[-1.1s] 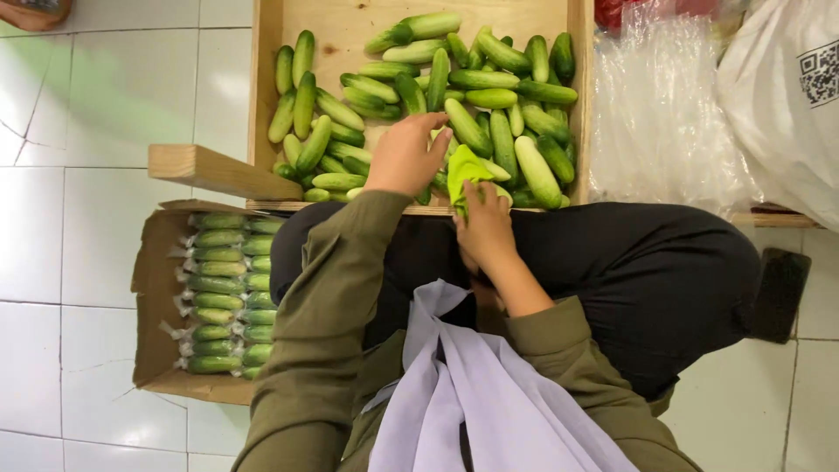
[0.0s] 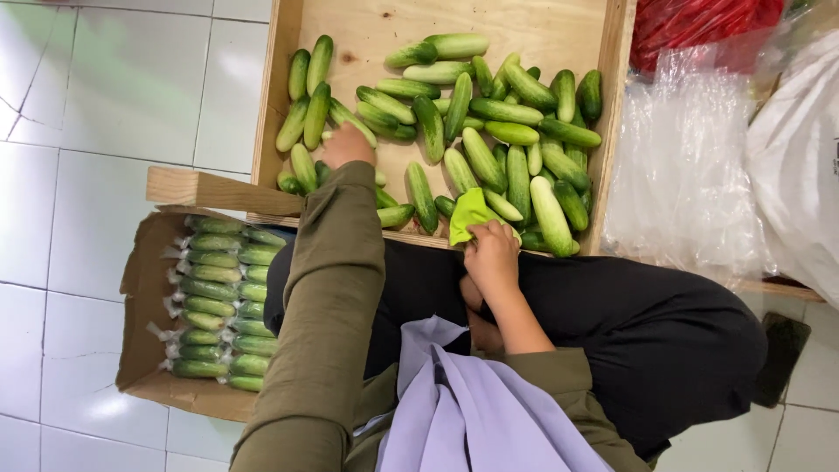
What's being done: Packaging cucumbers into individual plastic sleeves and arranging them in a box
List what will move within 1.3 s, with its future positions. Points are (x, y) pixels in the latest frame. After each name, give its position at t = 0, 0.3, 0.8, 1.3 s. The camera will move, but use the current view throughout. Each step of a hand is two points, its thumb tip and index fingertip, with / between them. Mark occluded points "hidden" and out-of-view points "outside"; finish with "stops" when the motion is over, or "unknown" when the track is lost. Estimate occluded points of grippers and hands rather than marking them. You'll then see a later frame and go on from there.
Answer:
lime green cloth: (471, 214) (478, 230) (452, 245) (534, 230)
green cucumber with pale end: (423, 142) (439, 137) (475, 215) (505, 246)
left hand: (359, 146)/(344, 131) (448, 118)/(433, 102) (466, 203)/(493, 174) (504, 231)/(513, 203)
right hand: (470, 248)/(470, 230) (497, 229)/(492, 220) (463, 280)/(465, 242) (511, 242)/(532, 226)

